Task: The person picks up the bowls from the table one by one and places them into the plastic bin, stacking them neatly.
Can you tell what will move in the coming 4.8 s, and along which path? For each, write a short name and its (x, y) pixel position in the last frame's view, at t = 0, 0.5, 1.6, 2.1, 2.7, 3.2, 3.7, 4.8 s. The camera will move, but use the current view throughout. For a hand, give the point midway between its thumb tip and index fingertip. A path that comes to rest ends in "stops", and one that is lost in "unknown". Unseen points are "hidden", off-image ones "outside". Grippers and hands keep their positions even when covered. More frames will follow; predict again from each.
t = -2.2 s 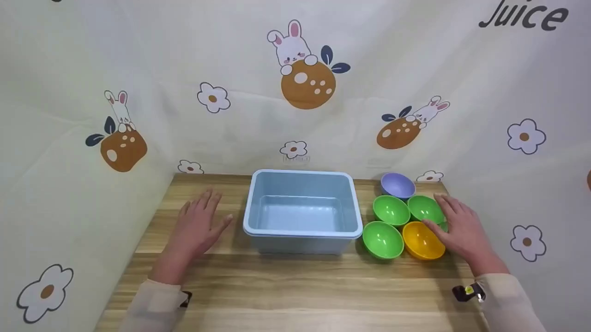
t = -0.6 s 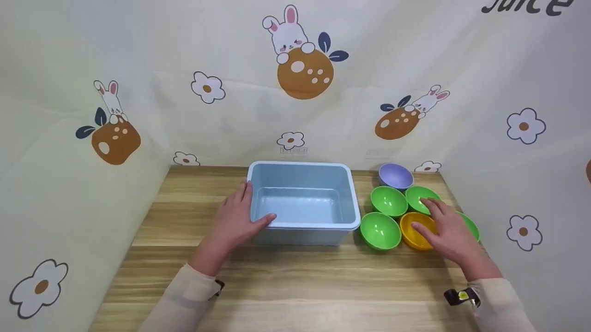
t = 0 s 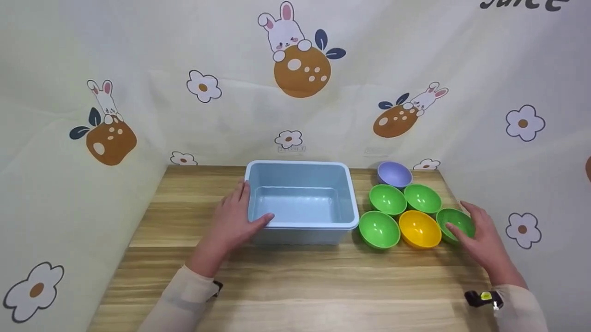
green plastic bowl: (455, 226) (455, 226) (455, 225) (455, 225) (454, 217) (438, 201) (414, 190) (371, 181)
right hand: (449, 215) (454, 224) (454, 228) (453, 228) (453, 218) (437, 203) (412, 191) (368, 183)

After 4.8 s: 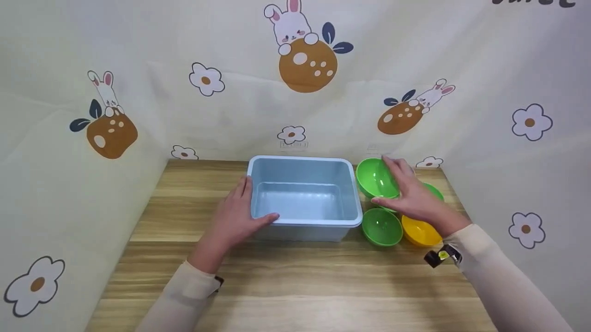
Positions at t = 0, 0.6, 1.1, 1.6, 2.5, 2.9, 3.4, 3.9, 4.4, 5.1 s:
green plastic bowl: (378, 179) (350, 176) (327, 177) (308, 175) (281, 172) (276, 174) (271, 184) (273, 193) (273, 196) (273, 199)
right hand: (372, 180) (346, 179) (322, 179) (303, 177) (276, 174) (271, 177) (266, 187) (269, 196) (268, 198) (268, 202)

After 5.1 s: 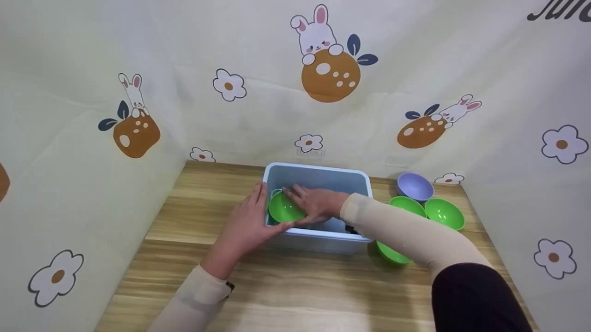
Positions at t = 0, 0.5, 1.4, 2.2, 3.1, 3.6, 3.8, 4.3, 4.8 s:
right hand: (282, 209) (283, 211) (306, 186) (363, 200) (415, 225) (426, 235) (432, 238) (435, 242) (434, 247)

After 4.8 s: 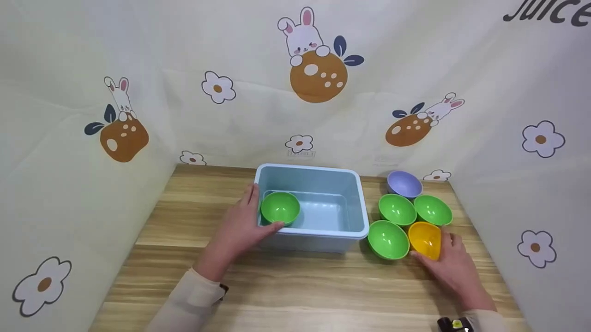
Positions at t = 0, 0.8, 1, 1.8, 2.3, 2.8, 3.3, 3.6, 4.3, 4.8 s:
yellow plastic bowl: (428, 241) (427, 240) (427, 240) (427, 226) (414, 214) (400, 204) (386, 193) (377, 191) (355, 186) (340, 184)
right hand: (424, 242) (422, 242) (424, 242) (425, 227) (411, 215) (398, 205) (382, 196) (372, 194) (349, 190) (334, 189)

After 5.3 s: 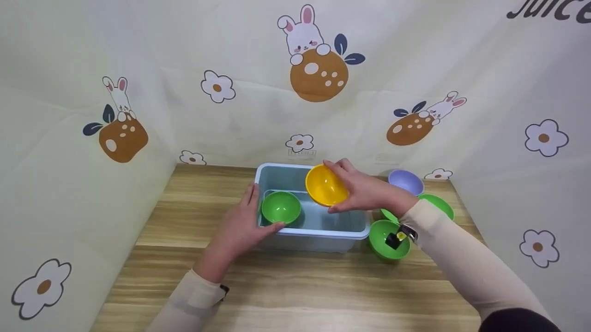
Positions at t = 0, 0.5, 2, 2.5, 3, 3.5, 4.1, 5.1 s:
yellow plastic bowl: (327, 185) (315, 185) (287, 188) (283, 194) (279, 199) (280, 201) stops
right hand: (320, 190) (310, 190) (283, 194) (280, 199) (276, 205) (275, 207) stops

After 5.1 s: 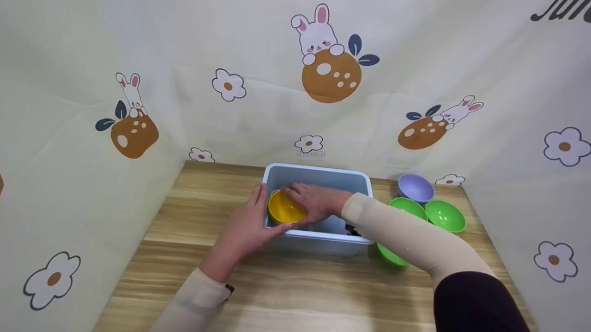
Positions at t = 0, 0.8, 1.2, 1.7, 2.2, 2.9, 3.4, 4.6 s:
right hand: (282, 212) (301, 193) (329, 195) (366, 203) (393, 218) (404, 235) (399, 241) (391, 244)

